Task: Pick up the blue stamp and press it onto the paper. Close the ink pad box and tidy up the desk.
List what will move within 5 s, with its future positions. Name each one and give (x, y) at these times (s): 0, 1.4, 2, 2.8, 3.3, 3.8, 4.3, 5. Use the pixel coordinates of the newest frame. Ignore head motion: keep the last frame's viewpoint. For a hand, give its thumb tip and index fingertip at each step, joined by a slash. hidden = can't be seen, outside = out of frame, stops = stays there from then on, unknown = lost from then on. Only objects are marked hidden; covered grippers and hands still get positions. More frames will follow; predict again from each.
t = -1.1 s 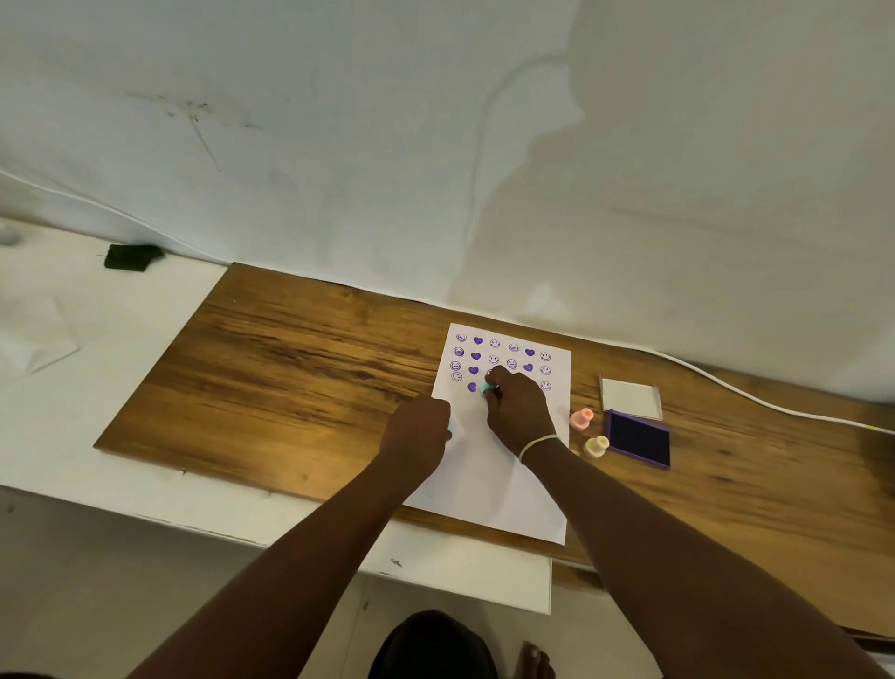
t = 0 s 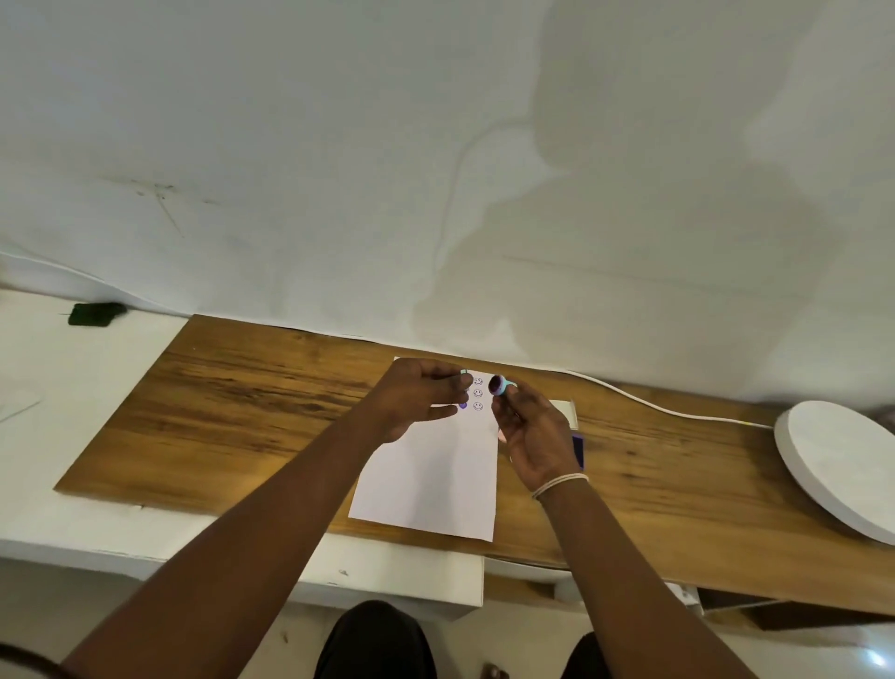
light blue stamp: (501, 385) (529, 372) (529, 396) (520, 406) stops
left hand: (468, 382)/(469, 377) (516, 369)/(518, 367) (491, 388)/(480, 401) (477, 449)/(461, 414) (471, 447)/(455, 414) (508, 430)/(505, 415) (524, 404)/(517, 397) (527, 407)/(525, 404)
right hand: (509, 392)/(503, 382) (524, 378)/(523, 370) (531, 397)/(532, 389) (535, 413)/(533, 404) (513, 456)/(515, 442) (567, 409)/(569, 415) (574, 406)/(580, 406) (585, 403)/(586, 400)

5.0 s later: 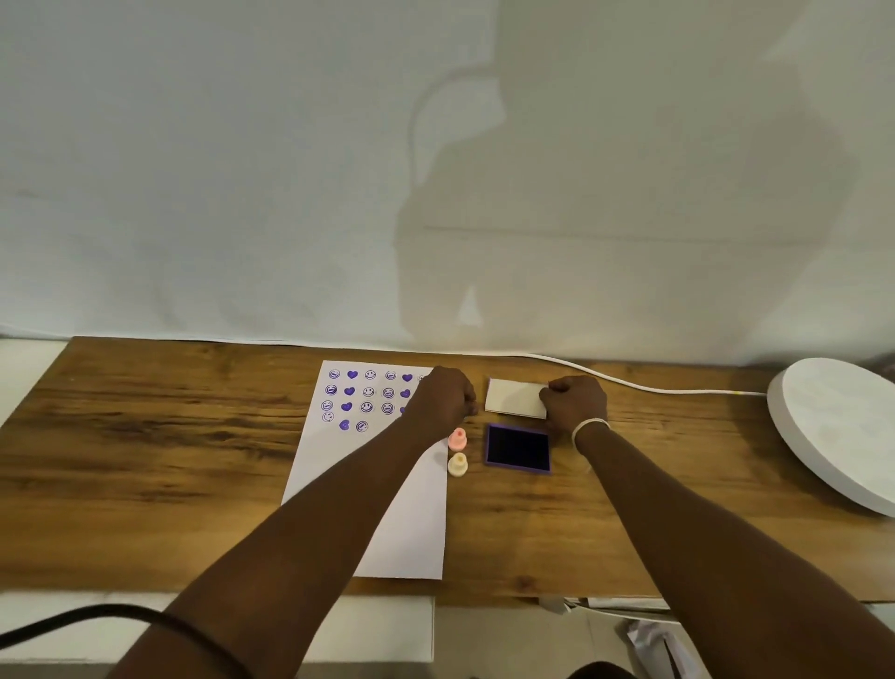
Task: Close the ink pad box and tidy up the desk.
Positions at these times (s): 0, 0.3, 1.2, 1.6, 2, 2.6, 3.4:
white ink pad lid: (517, 399) (524, 394) (525, 437) (524, 441) (523, 442) (526, 439) (515, 440)
left hand: (474, 406)/(473, 401) (482, 402)/(474, 386) (502, 458)/(511, 412) (504, 464)/(511, 416) (498, 461)/(502, 426) (502, 455)/(502, 425) (341, 482)/(309, 450)
right hand: (545, 391)/(546, 386) (545, 392)/(552, 387) (545, 464)/(541, 439) (543, 467)/(537, 426) (544, 471)/(532, 430) (546, 466)/(534, 428) (359, 554)/(375, 502)

